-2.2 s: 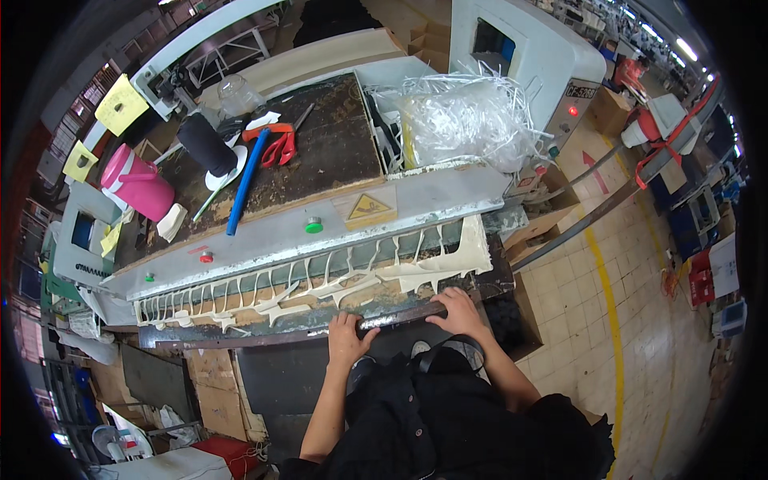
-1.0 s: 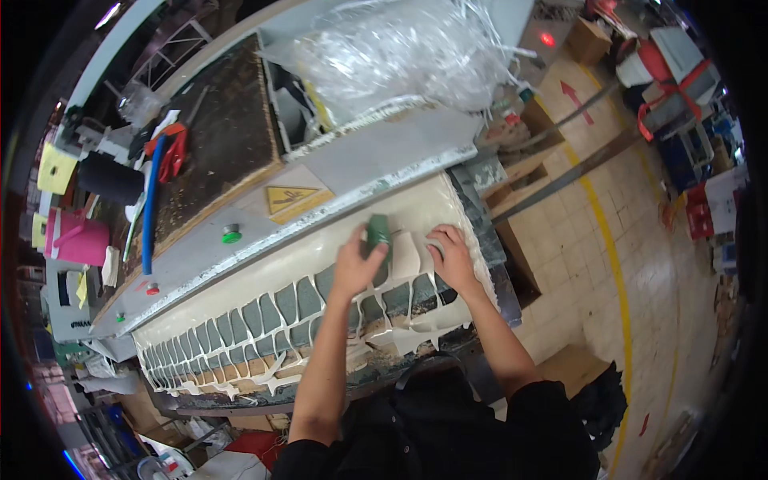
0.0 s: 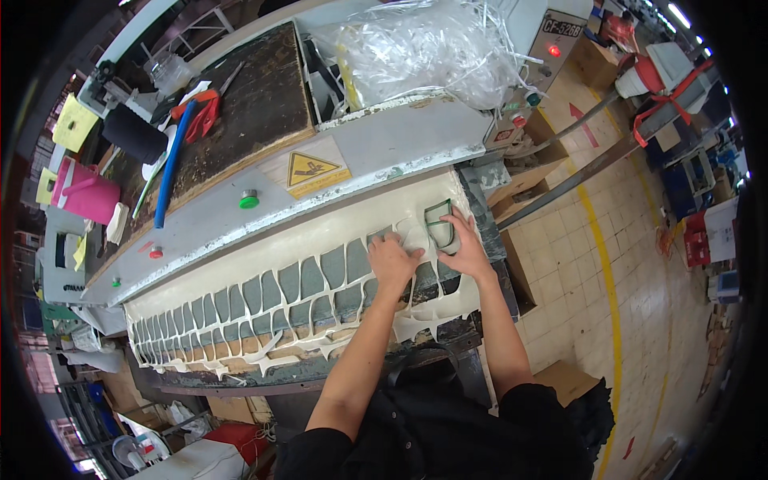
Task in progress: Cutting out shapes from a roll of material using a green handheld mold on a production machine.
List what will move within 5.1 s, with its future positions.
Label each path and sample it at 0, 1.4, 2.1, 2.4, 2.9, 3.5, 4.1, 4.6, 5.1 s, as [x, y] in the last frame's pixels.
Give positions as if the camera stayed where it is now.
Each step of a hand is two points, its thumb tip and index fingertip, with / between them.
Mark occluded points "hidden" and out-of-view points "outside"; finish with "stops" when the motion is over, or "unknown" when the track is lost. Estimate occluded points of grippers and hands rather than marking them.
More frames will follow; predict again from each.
green cutting mold: [440, 224] [439, 225] [440, 221] [440, 221] [440, 221] [440, 221] [445, 228] [381, 290] [342, 330]
stack of cream cut pieces: [412, 234] [417, 241] [423, 255] [468, 252] [434, 278] [456, 299] [457, 310] [403, 273] [391, 300]
left hand: [420, 252]/[394, 239] [415, 235]/[404, 230] [408, 275]/[400, 250] [410, 273]/[402, 251] [427, 289]/[422, 286] [421, 247]/[422, 238] [439, 238]/[446, 219] [381, 291]/[392, 285] [353, 334]/[337, 326]
right hand: [440, 252]/[442, 218] [434, 246]/[444, 216] [413, 258]/[416, 252] [461, 246]/[462, 240] [435, 281]/[434, 263] [464, 288]/[458, 271] [441, 312]/[440, 294] [404, 274]/[387, 259] [398, 278]/[393, 264]

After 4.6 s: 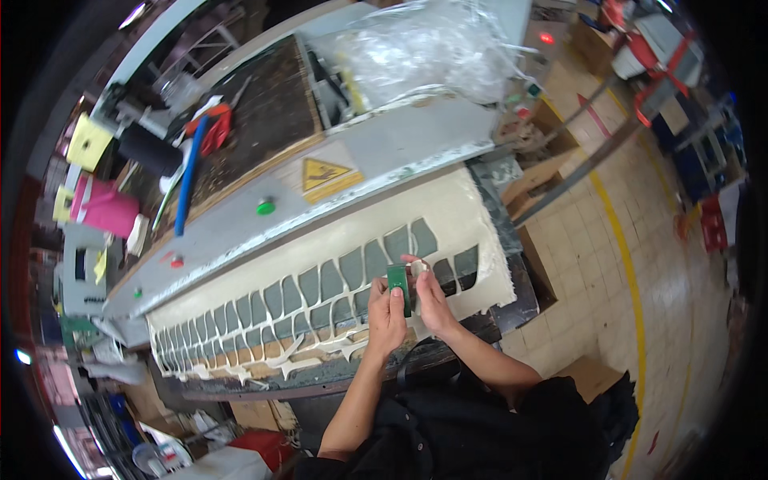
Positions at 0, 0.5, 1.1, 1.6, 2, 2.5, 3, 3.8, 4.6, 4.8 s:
green cutting mold: [398, 288] [361, 330] hidden hidden hidden hidden hidden [359, 298] [442, 218] [444, 217]
stack of cream cut pieces: [419, 270] [408, 298] [352, 305] [307, 319] [302, 321] [309, 331] [233, 151] [226, 158] stops
left hand: [398, 288]/[409, 282] [373, 334]/[356, 327] [351, 334]/[340, 321] [299, 341]/[292, 329] [305, 346]/[280, 315] [301, 344]/[300, 321] [224, 157]/[215, 143] [317, 301]/[312, 295] [453, 267]/[432, 238] [458, 267]/[430, 237]
right hand: [420, 271]/[403, 257] [415, 275]/[409, 262] [378, 283]/[360, 264] [317, 305]/[318, 272] [294, 320]/[318, 275] [300, 316]/[297, 295] [339, 345]/[326, 319] [368, 317]/[359, 294] [445, 253]/[442, 216] [444, 246]/[447, 211]

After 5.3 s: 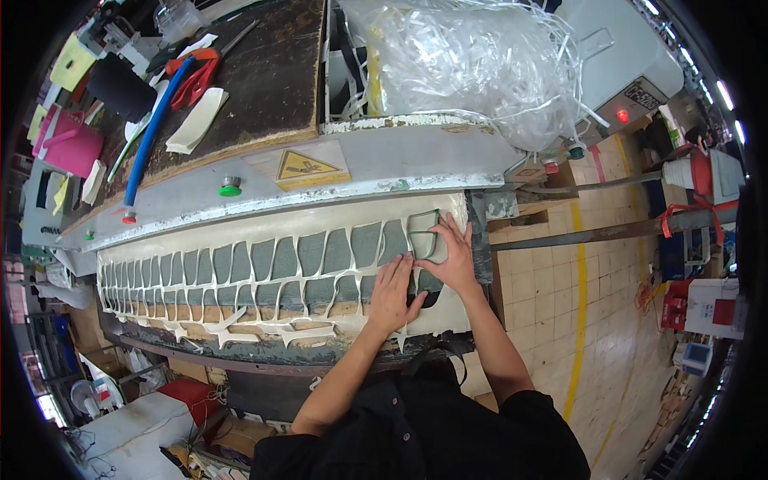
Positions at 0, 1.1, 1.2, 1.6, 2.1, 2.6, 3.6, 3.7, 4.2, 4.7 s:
green cutting mold: [425, 235] [426, 236] [424, 234] [421, 217] hidden hidden [415, 238] [415, 250] [468, 284] [416, 318]
cream material sheet: [284, 258] [284, 258] [284, 258] [273, 257] [307, 263] stops
sliding cutting table: [288, 302] [288, 302] [288, 302] [276, 290] [283, 274] [268, 259] [255, 303] stops
left hand: [424, 293]/[410, 256] [417, 290]/[417, 264] [417, 289]/[416, 262] [401, 273]/[394, 248] [239, 193]/[234, 207] [360, 304]/[347, 285] [414, 298]/[400, 264] [417, 306]/[402, 272] [413, 306]/[403, 278] [307, 262]/[307, 252]
right hand: [417, 262]/[430, 228] [419, 261]/[432, 229] [419, 261]/[431, 228] [424, 280]/[444, 246] [427, 316]/[421, 294] [414, 303]/[419, 278] [423, 242]/[409, 232] [414, 251]/[402, 246] [453, 297]/[462, 274] [411, 330]/[417, 320]

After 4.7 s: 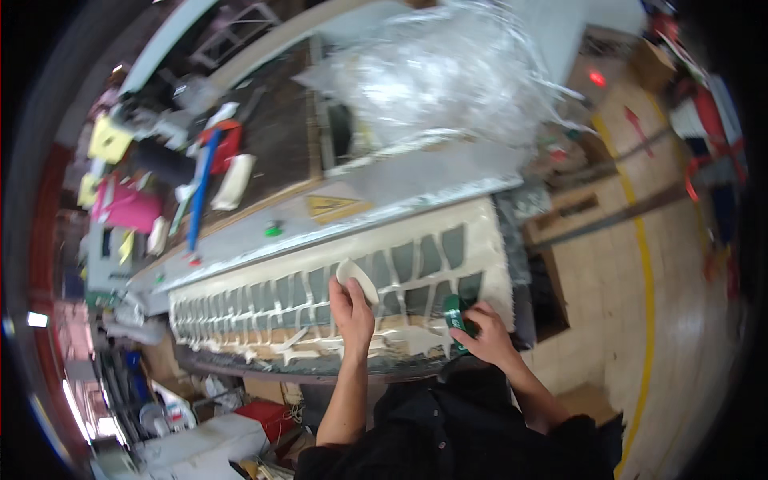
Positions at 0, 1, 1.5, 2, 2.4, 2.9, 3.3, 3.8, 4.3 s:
green cutting mold: [455, 322] [362, 278] [289, 151] stops
cream material sheet: [322, 286] [322, 286] [322, 286] [327, 274] [334, 276] [337, 276] [326, 284] [327, 298] [319, 304]
stack of cream cut pieces: [356, 282] [233, 184] stops
left hand: [350, 279]/[351, 271] [204, 221]/[188, 205] [245, 310]/[240, 304] [218, 293]/[216, 295] [215, 283]/[219, 293] [218, 285]/[223, 292] [218, 291]/[222, 298] [222, 307]/[226, 316] [220, 316]/[225, 324]
right hand: [452, 333]/[459, 323] [374, 300]/[376, 272] [312, 169]/[305, 135] [385, 260]/[399, 249] [421, 239]/[434, 240] [414, 229]/[431, 241] [412, 235]/[427, 245] [425, 266]/[438, 275] [438, 276]/[450, 284]

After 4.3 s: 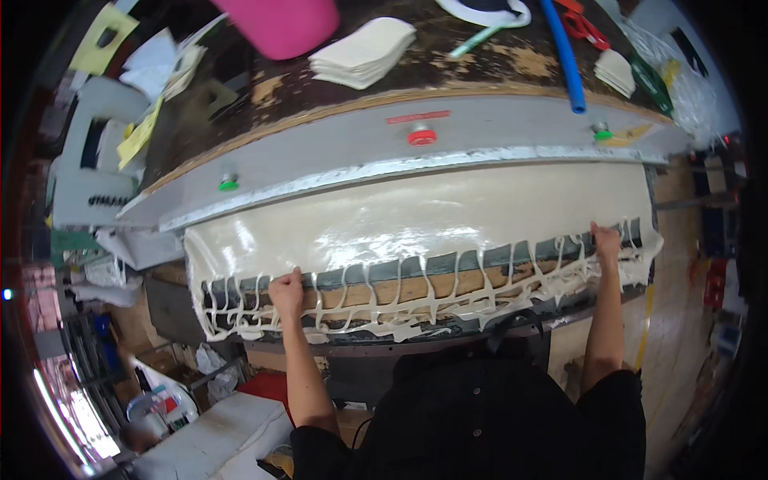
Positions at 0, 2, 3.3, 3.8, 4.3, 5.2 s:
cream material sheet: [420, 250] [438, 233] [438, 233] [438, 233] [420, 246] [442, 246]
left hand: [296, 265]/[299, 277] [438, 431]/[440, 427] [462, 426]/[467, 402] [280, 265]/[262, 263] [302, 266]/[288, 261] [270, 264]/[268, 271]
right hand: [592, 221]/[594, 231] [568, 396]/[565, 391] [502, 410]/[513, 387] [592, 235]/[605, 232] [628, 232]/[634, 226] [604, 225]/[612, 235]

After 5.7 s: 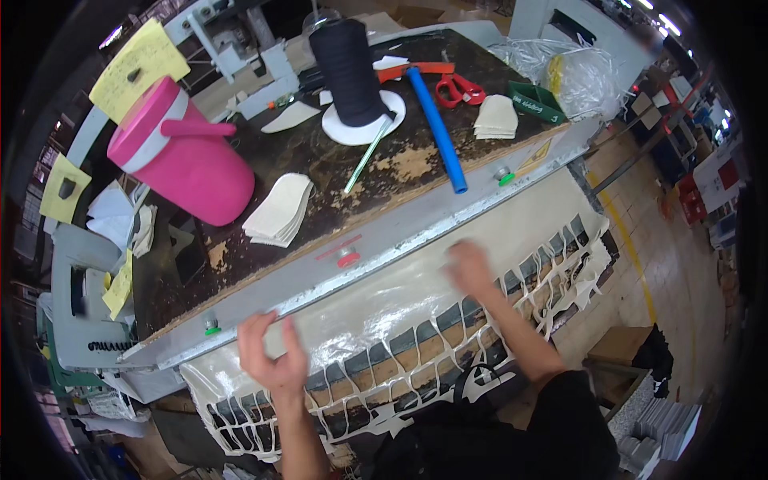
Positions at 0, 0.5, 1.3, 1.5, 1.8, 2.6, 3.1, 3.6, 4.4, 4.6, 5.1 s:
green cutting mold: [536, 103] [548, 104] [410, 341] [264, 378] [223, 381] [223, 376] [221, 381] [225, 366] [217, 385] stops
cream material sheet: [402, 324] [402, 324] [402, 324] [402, 324] [402, 324] [283, 373] [283, 384] [276, 389] [269, 397] stops
left hand: [286, 316]/[273, 312] [542, 120]/[537, 86] [416, 363]/[411, 350] [270, 389]/[268, 384] [223, 392]/[221, 385] [214, 390]/[209, 392] [218, 405]/[214, 392] [206, 380]/[192, 374] [209, 396]/[191, 384] [214, 408]/[204, 393] [217, 405]/[207, 394]
right hand: [447, 269]/[451, 252] [366, 326]/[366, 290] [377, 320]/[373, 288] [376, 323]/[377, 293] [262, 393]/[244, 363] [229, 392]/[222, 375] [227, 397]/[220, 381] [228, 379]/[224, 366] [225, 400]/[217, 384] stops

